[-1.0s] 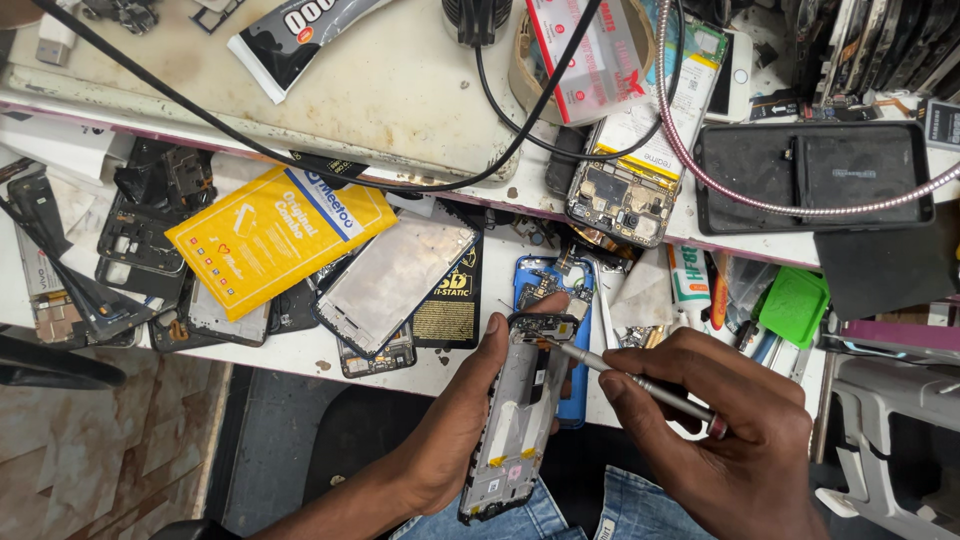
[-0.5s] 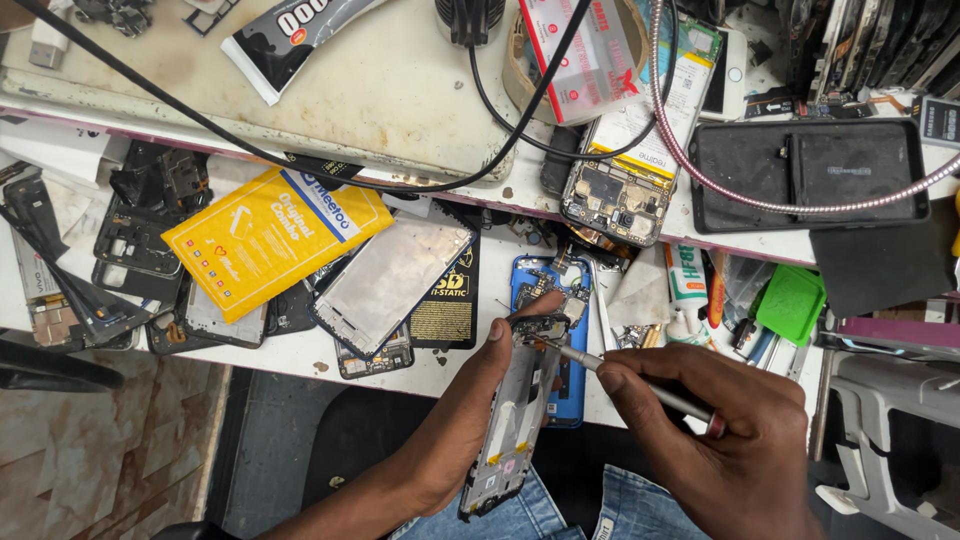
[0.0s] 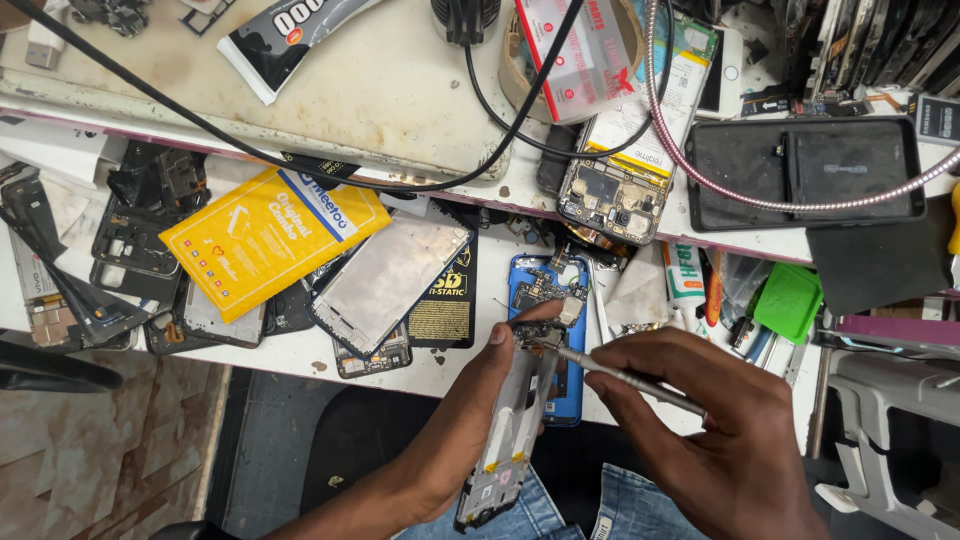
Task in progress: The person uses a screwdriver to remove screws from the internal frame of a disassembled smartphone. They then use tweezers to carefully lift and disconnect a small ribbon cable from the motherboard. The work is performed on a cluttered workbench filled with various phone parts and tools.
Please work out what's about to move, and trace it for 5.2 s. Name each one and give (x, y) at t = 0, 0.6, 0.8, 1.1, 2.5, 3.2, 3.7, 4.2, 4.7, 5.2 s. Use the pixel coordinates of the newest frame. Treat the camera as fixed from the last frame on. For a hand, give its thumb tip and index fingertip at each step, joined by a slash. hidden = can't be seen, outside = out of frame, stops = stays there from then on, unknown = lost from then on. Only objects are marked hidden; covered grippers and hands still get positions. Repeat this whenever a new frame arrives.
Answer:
gray smartphone internal frame: (510, 424) (511, 425) (509, 429) (512, 434) (509, 421) (530, 441) (541, 460) (537, 480) (482, 424) (487, 424)
silver screwdriver with red cap: (630, 381) (629, 367) (631, 364) (630, 371) (690, 350) (694, 355) (658, 364) (630, 372) (608, 378) (624, 357)
small black circuit board: (538, 334) (540, 337) (538, 339) (543, 346) (527, 335) (555, 358) (542, 348) (529, 337) (516, 326) (522, 335)
left hand: (500, 324)/(559, 312) (500, 327)/(553, 319) (502, 327)/(557, 334) (505, 332)/(558, 377) (486, 317)/(552, 328) (513, 341)/(571, 395) (532, 359)/(551, 376) (545, 374)/(567, 390) (484, 306)/(529, 323) (489, 307)/(544, 336)
right hand: (606, 389)/(606, 364) (607, 385)/(623, 326) (609, 377)/(620, 326) (607, 374)/(620, 322) (705, 379)/(699, 362) (646, 357)/(648, 335) (580, 398)/(570, 367) (572, 411)/(575, 393) (595, 379)/(595, 361) (598, 352)/(598, 344)

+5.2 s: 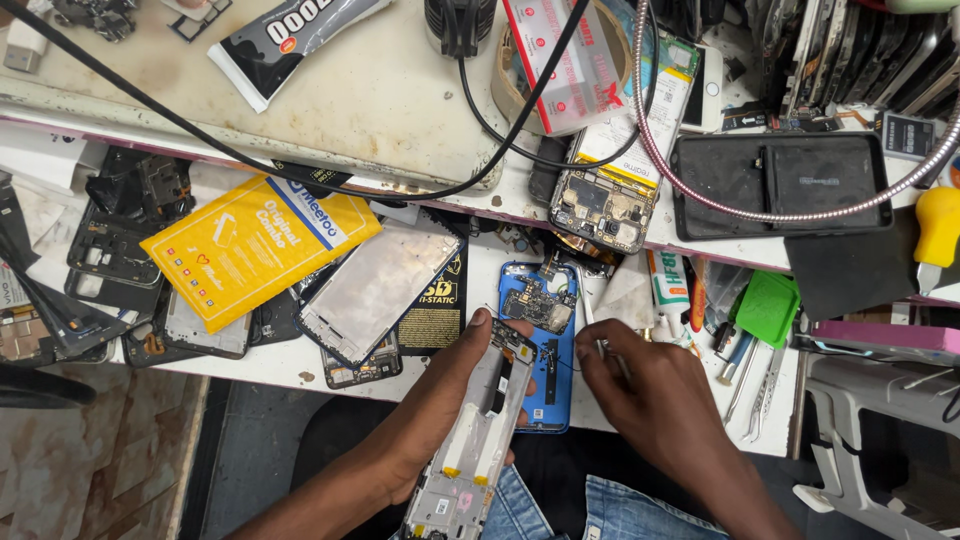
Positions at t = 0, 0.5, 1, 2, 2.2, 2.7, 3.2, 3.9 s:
gray smartphone internal frame: (477, 430) (495, 453) (491, 453) (500, 435) (503, 436) (503, 429) stops
silver screwdriver with red cap: (610, 361) hidden hidden (662, 357) (663, 363) (649, 378) (662, 374) (664, 385)
small black circuit board: (511, 341) (532, 363) (527, 361) (586, 339) (583, 337) (574, 358) stops
left hand: (479, 313)/(532, 341) (495, 334)/(550, 394) (492, 334)/(557, 395) (483, 325)/(560, 363) (480, 326)/(557, 324) (471, 334)/(556, 344) (478, 335)/(545, 359) (476, 333)/(542, 377)
right hand: (586, 358)/(585, 349) (569, 391)/(559, 348) (569, 398)/(563, 357) (625, 342)/(609, 343) (623, 343)/(605, 345) (603, 357)/(587, 350) (603, 360)/(604, 356) (602, 367)/(604, 360)

